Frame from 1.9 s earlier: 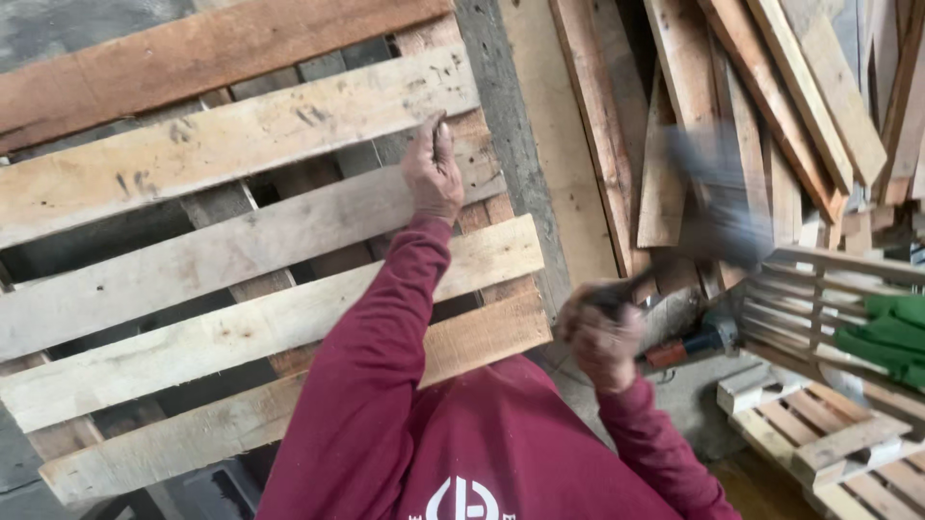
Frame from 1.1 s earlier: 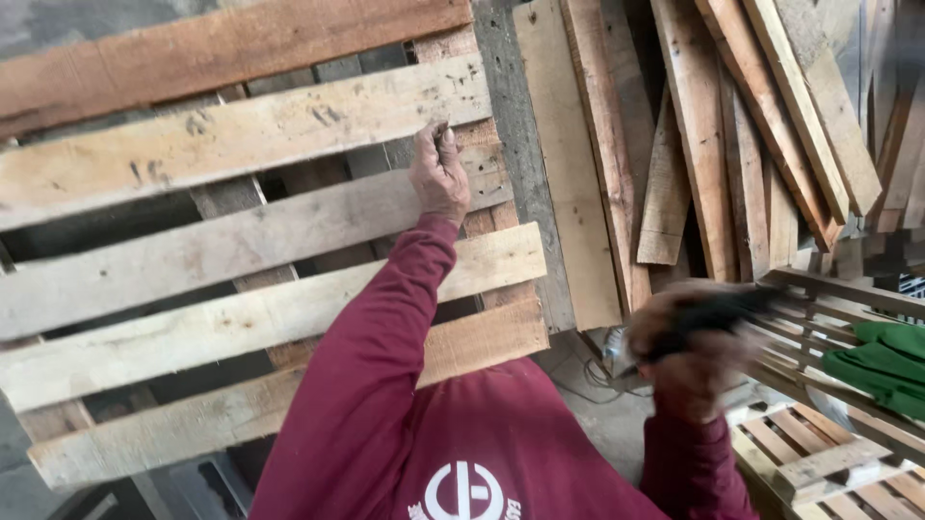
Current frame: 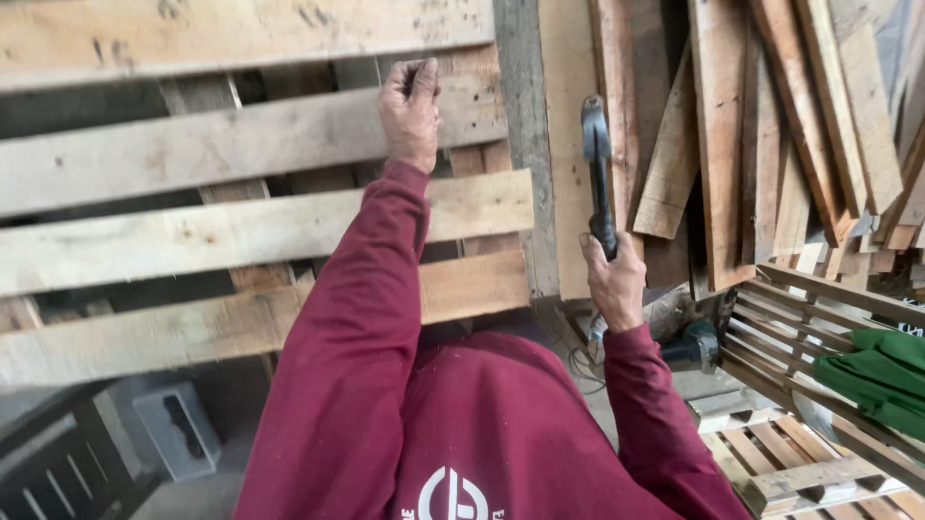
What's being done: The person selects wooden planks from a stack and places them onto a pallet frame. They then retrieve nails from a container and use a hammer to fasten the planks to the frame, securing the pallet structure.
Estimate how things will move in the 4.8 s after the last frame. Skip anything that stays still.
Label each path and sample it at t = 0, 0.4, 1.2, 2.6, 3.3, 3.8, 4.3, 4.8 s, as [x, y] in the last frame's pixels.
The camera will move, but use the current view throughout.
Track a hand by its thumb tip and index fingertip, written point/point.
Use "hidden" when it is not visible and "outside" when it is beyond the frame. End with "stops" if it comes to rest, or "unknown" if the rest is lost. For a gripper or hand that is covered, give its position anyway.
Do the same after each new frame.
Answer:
claw hammer: [600, 181] [559, 196] [559, 196] [559, 196] [559, 196] [571, 195] [581, 256] [591, 281]
pale cream wooden plank: [253, 233] [289, 229] [309, 248] [303, 277] [301, 277] [307, 244] stops
handful of dark nails: [410, 79] hidden hidden [492, 254] [485, 240] [505, 185] [500, 195] [493, 182]
left hand: [431, 73]/[436, 83] [415, 182]/[399, 178] [412, 194]/[397, 194] [487, 217]/[495, 221] [490, 215]/[499, 217] [531, 198]/[525, 190] stops
right hand: [586, 239]/[596, 243] [540, 224]/[545, 203] [531, 213]/[533, 203] [529, 220]/[529, 213] [527, 223]/[527, 217] [581, 244]/[604, 222] [575, 311]/[583, 310] [582, 344]/[580, 336]

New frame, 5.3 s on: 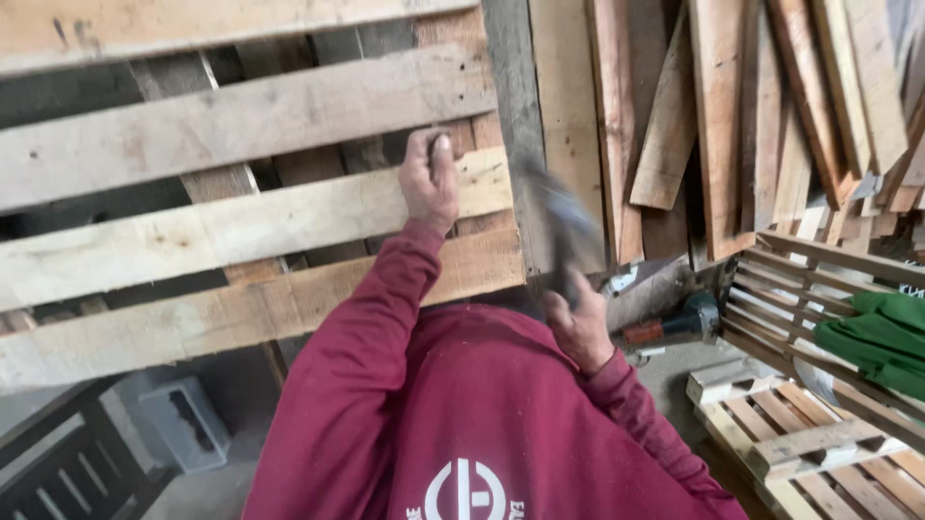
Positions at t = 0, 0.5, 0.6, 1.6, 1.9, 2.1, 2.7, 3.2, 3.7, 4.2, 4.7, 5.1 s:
claw hammer: [564, 243] [585, 225] [557, 227] [536, 232] [553, 232] [538, 216] [521, 236] [522, 235] [558, 232] [633, 207] [674, 173] [543, 212]
handful of dark nails: [432, 149] [423, 141] [425, 147] [447, 169] [452, 175] [452, 173] [454, 188] [447, 138] [454, 134] [410, 106] [418, 104] [407, 92]
left hand: [452, 139]/[454, 135] [429, 135]/[434, 135] [429, 132]/[432, 130] [431, 146]/[448, 134] [444, 150]/[448, 135] [441, 151]/[445, 138] [453, 150]/[455, 160] [484, 153]/[483, 141] [466, 136]/[476, 113] [424, 83]/[424, 84] [432, 88]/[426, 74] [419, 87]/[413, 66]
right hand: [550, 281]/[548, 282] [570, 279]/[560, 284] [568, 271]/[562, 282] [544, 277]/[543, 274] [554, 281]/[546, 277] [544, 261]/[538, 270] [519, 286]/[522, 300] [514, 294]/[514, 307] [546, 301]/[539, 305] [603, 285]/[578, 281] [659, 278]/[624, 278] [559, 256]/[555, 269]

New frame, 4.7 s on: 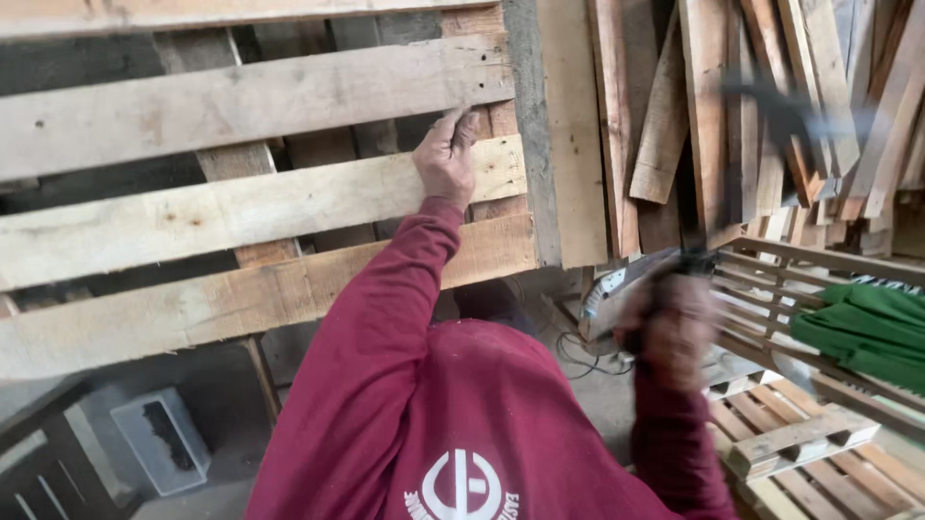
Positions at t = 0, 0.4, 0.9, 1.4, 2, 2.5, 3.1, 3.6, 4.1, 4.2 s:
claw hammer: [711, 195] [579, 229] [556, 253] [543, 294] [571, 290] [591, 305] [802, 378] [850, 419] [873, 431] [612, 311]
handful of dark nails: [458, 130] [448, 120] [437, 137] [481, 207] [514, 206] [526, 213] [489, 204] [484, 195] [485, 197] [496, 210]
left hand: [473, 116]/[467, 104] [461, 115]/[455, 96] [458, 117]/[455, 117] [478, 172]/[490, 167] [535, 212]/[532, 208] [554, 221]/[554, 211] [508, 191]/[508, 185] [498, 187]/[496, 182] [511, 197]/[504, 177] [512, 195]/[505, 178]
right hand: [696, 288]/[660, 289] [591, 271]/[585, 282] [559, 293]/[559, 304] [537, 334]/[533, 343] [558, 347]/[554, 354] [587, 357]/[585, 360] [659, 367]/[646, 353] [697, 356]/[679, 347] [741, 383]/[707, 347] [615, 336]/[604, 333]

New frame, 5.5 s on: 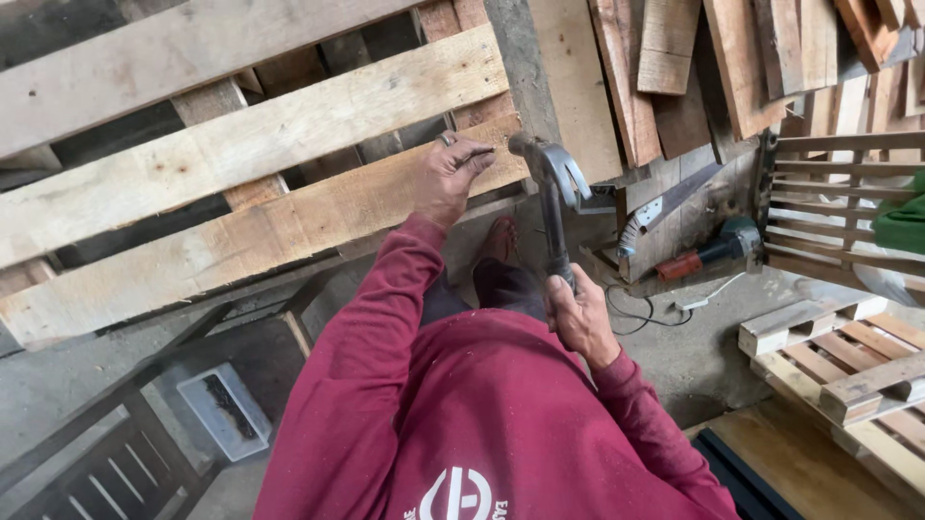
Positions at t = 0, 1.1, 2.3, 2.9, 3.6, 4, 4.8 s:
claw hammer: [555, 217] [764, 396] [534, 242] [495, 129] [162, 164] [128, 158] hidden
handful of dark nails: [452, 146] [417, 136] [425, 151] [425, 180] [330, 247] [280, 290] [352, 397]
left hand: [494, 158]/[490, 145] [431, 129]/[430, 122] [433, 135]/[437, 133] [404, 154]/[426, 159] [299, 244]/[296, 231] [252, 286]/[261, 273] [342, 393]/[345, 386]
right hand: [553, 276]/[552, 286] [573, 299]/[562, 305] [531, 288]/[531, 300] [528, 187]/[535, 174] [243, 172]/[218, 140] [196, 186]/[167, 147] [319, 392]/[312, 392]

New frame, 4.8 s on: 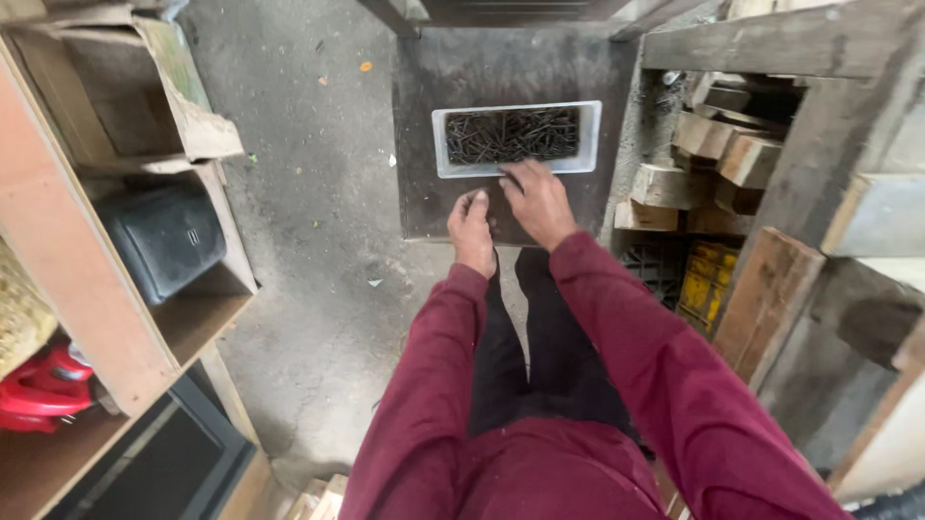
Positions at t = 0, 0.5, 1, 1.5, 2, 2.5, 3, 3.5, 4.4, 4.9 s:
handful of dark nails: [474, 207] [464, 204] [460, 193] [461, 174] [477, 187] [476, 185] [474, 196] [476, 196] [453, 204] [448, 203]
left hand: [482, 193]/[488, 192] [462, 188]/[466, 188] [455, 176]/[460, 176] [469, 161]/[472, 162] [452, 164]/[478, 167] [451, 157]/[469, 175] [453, 173]/[478, 169] [458, 173]/[477, 162] [429, 180]/[452, 187] [428, 194]/[445, 187]
right hand: [505, 181]/[502, 168] [459, 170]/[473, 138] [466, 181]/[482, 158] [505, 188]/[506, 175] [499, 202]/[491, 179] [501, 195]/[491, 183] [524, 186]/[519, 174] [520, 195]/[517, 188] [522, 194]/[523, 190] [492, 175]/[496, 168]

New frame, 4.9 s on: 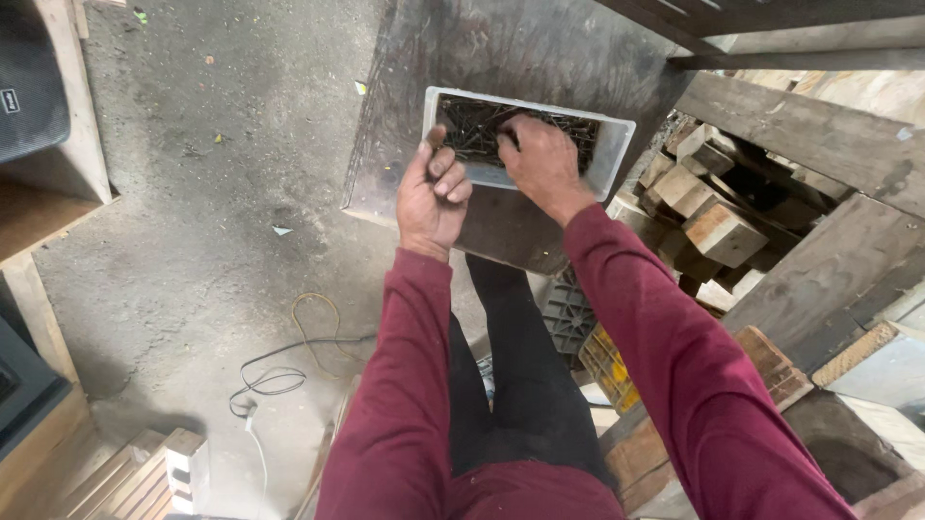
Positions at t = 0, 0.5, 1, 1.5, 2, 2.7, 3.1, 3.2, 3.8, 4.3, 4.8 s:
handful of dark nails: [438, 162] [456, 187] [474, 127] [465, 150] [578, 211] outside outside outside outside hidden hidden
left hand: [415, 143]/[438, 140] [426, 142]/[452, 154] [466, 90]/[484, 112] [450, 109]/[470, 132] [573, 172]/[597, 164] outside outside outside outside unknown
right hand: [500, 138]/[507, 129] [495, 145]/[502, 136] [519, 150]/[528, 145] [531, 173]/[525, 157] [624, 182]/[632, 176] outside outside outside outside outside outside

